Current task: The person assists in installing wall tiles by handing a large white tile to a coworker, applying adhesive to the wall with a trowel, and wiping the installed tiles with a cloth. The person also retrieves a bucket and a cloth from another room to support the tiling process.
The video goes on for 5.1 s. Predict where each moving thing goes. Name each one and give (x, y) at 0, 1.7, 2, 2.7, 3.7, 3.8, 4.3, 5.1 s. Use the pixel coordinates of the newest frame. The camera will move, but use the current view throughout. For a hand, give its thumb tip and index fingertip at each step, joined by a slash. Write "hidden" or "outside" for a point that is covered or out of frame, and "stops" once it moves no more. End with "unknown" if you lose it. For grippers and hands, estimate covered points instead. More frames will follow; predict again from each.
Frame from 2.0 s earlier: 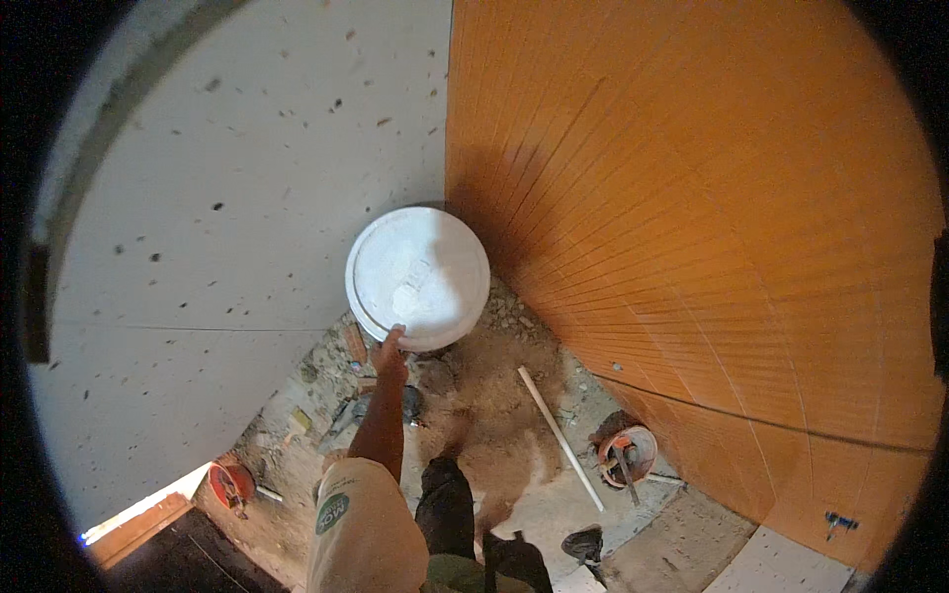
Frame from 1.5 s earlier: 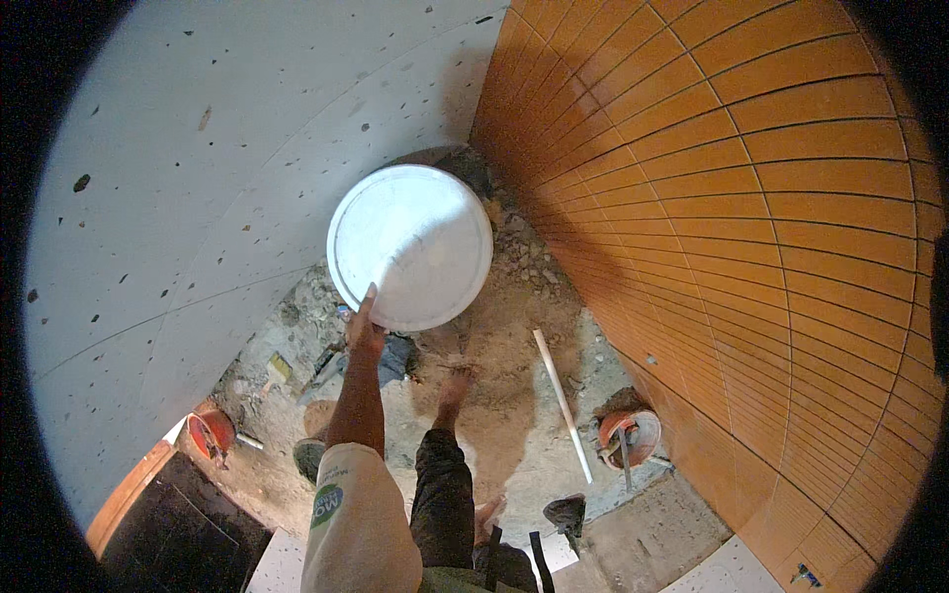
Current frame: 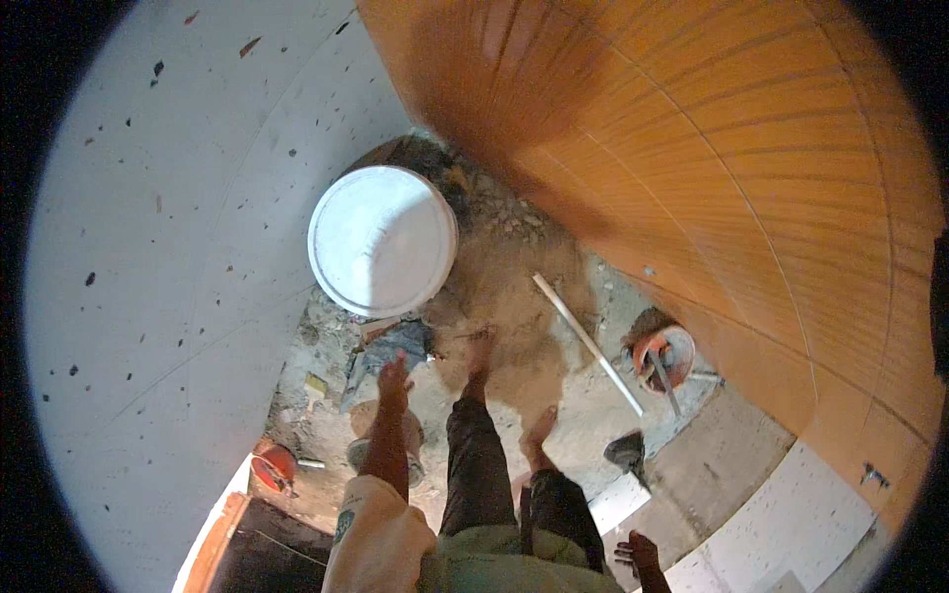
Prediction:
left hand: (392, 361)/(398, 358) (597, 432)/(584, 428) (668, 426)/(661, 423) (591, 551)/(593, 540) outside outside outside (360, 586)/(364, 583)
right hand: (630, 533)/(626, 536) (510, 579)/(498, 569) (458, 551)/(451, 549) (430, 516)/(445, 505) (431, 573)/(449, 567) (428, 569)/(446, 564) (359, 574)/(375, 571) (314, 545)/(324, 546)

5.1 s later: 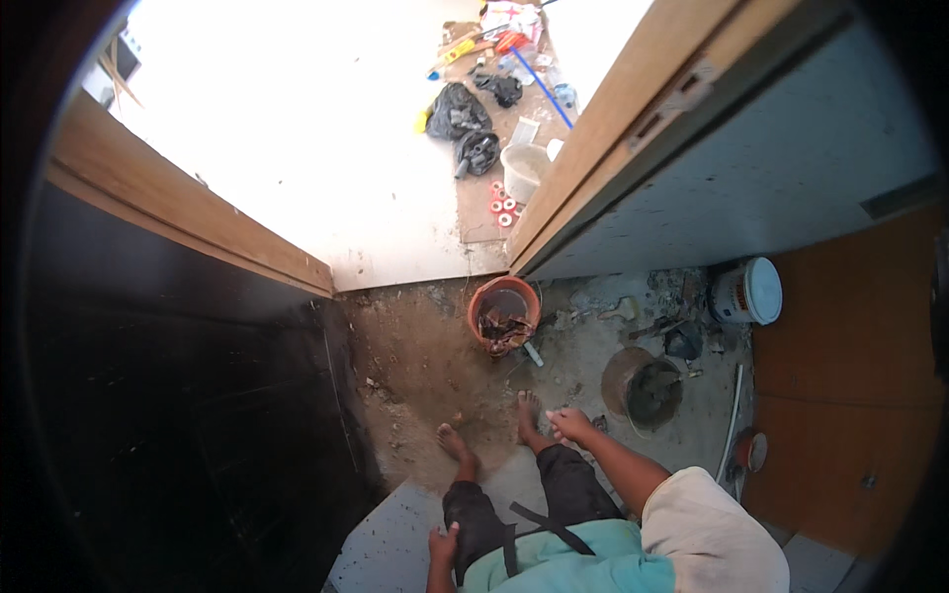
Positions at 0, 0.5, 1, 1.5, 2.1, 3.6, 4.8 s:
plaid cloth rag: (504, 329) (504, 329) (506, 335) (502, 320) (511, 312) (488, 297) (491, 295)
left hand: (457, 525)/(435, 525) (479, 515)/(437, 516) (448, 399)/(427, 379) (473, 314)/(468, 304) (490, 307)/(478, 299) (486, 306)/(477, 292) (484, 293)/(485, 290)
right hand: (546, 413)/(550, 425) (501, 339)/(510, 333) (502, 331)/(505, 326) (503, 303)/(504, 301) (523, 292)/(514, 283) (497, 306)/(491, 293) (492, 299)/(492, 293)

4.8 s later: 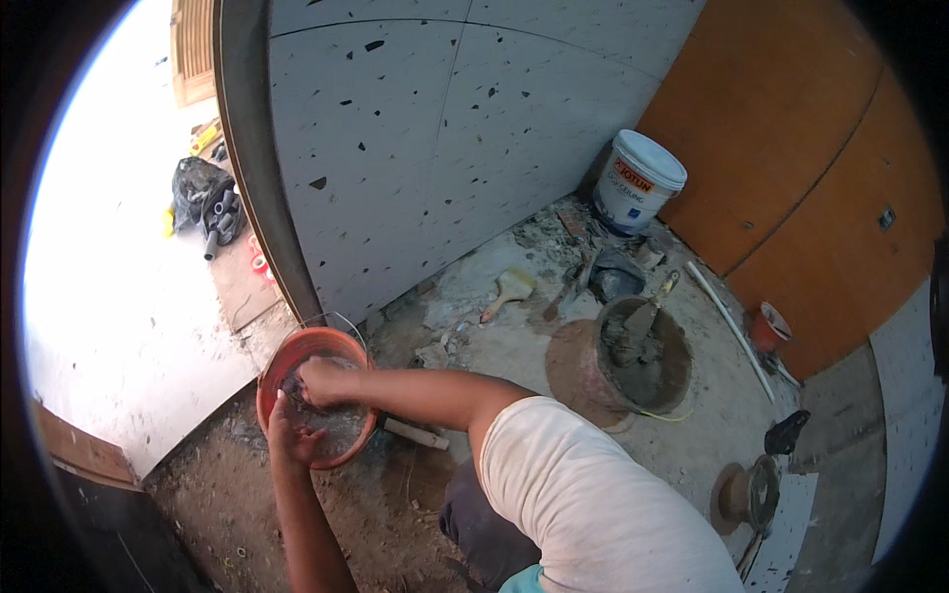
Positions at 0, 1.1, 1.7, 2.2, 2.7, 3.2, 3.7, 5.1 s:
plaid cloth rag: (301, 393) (299, 403) (288, 395) (341, 393) (309, 379) (294, 376) (287, 369) (281, 379)
left hand: (279, 392)/(290, 390) (253, 378)/(289, 370) (325, 397)/(311, 378) (357, 416)/(318, 398) (313, 364)/(317, 362) (321, 374)/(321, 368) (326, 373)/(295, 366) (319, 386)/(282, 377)
right hand: (309, 399)/(306, 390) (269, 378)/(274, 379) (269, 384)/(263, 382) (300, 354)/(300, 327) (299, 341)/(299, 356) (264, 363)/(265, 363) (268, 369)/(279, 360) (258, 373)/(271, 364)

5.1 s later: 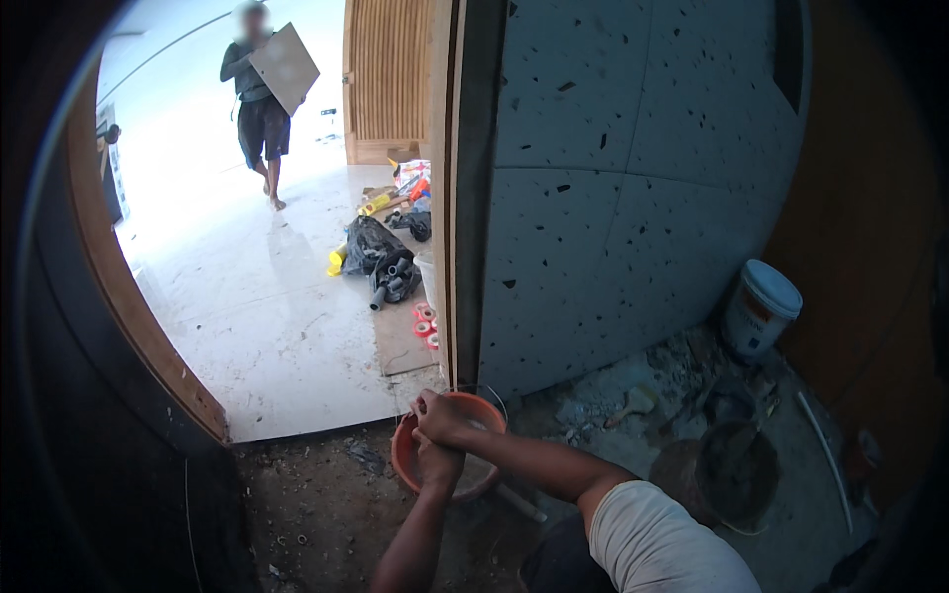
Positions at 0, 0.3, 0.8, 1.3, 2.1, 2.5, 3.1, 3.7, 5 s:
plaid cloth rag: (426, 420) (410, 415) (367, 395) (738, 591) hidden hidden hidden hidden hidden
left hand: (456, 435)/(426, 419) (442, 431)/(405, 408) (345, 398)/(344, 385) unknown
right hand: (409, 407)/(420, 406) (399, 393)/(411, 387) (371, 380)/(365, 375) (743, 582)/(743, 577) unknown

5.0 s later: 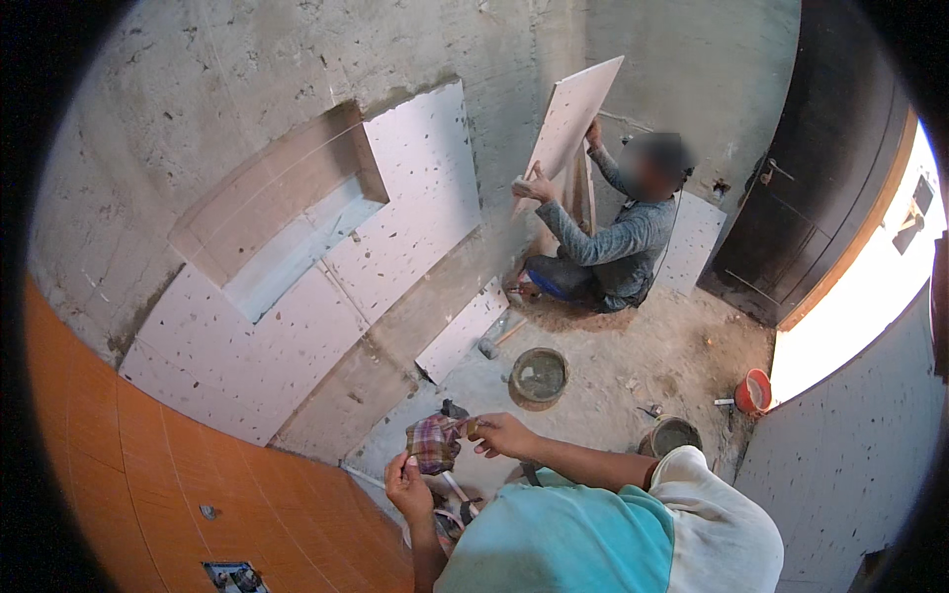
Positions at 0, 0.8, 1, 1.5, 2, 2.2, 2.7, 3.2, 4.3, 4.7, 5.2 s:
plaid cloth rag: (436, 442) (428, 458) (429, 457) (433, 451) (436, 451) (441, 448) (428, 443) (433, 443) (438, 427) (488, 348) (444, 204)
left hand: (409, 461)/(405, 455) (399, 482)/(393, 477) (399, 481)/(395, 477) (403, 474)/(398, 469) (406, 473)/(401, 469) (403, 475)/(398, 471) (409, 463)/(404, 456) (416, 460)/(412, 454) (410, 440)/(396, 432) (327, 392)/(318, 386) (168, 166)/(151, 158)
right hand: (472, 428)/(467, 431) (472, 435)/(468, 443) (472, 434)/(469, 443) (479, 428)/(475, 438) (479, 427)/(476, 434) (483, 442)/(480, 421) (451, 464)/(446, 426) (453, 450)/(453, 422) (454, 424)/(458, 417) (501, 336)/(502, 333) (452, 205)/(454, 205)

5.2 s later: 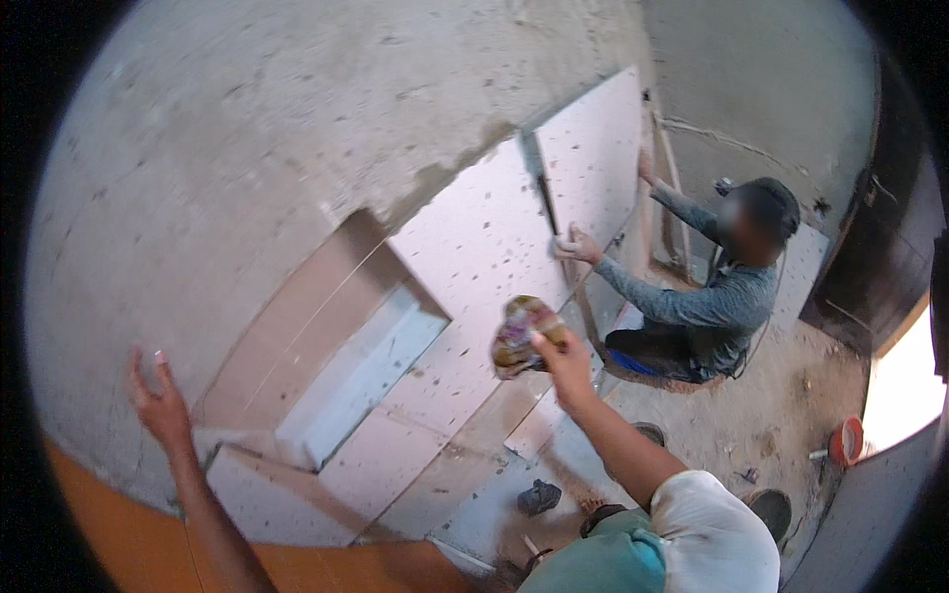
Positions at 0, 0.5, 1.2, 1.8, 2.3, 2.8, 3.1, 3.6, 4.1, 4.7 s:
plaid cloth rag: (523, 335) (500, 347) (514, 373) (506, 371) (505, 372) (506, 373) (506, 374) (511, 358) (446, 250) (443, 235)
left hand: (155, 361)/(134, 352) (136, 310)/(109, 308) (147, 298)/(121, 295) (147, 292)/(123, 290) (149, 294)/(122, 291) (148, 293)/(123, 290) (147, 296)/(122, 294) (151, 305)/(124, 301) (149, 308)/(123, 303) (145, 314)/(121, 306)
right hand: (535, 340)/(537, 333) (507, 346)/(508, 344) (521, 371)/(522, 367) (511, 369)/(515, 365) (509, 370)/(514, 371) (510, 372)/(514, 370) (512, 370)/(517, 371) (523, 342)/(520, 346) (413, 280)/(428, 256) (412, 262)/(419, 240)

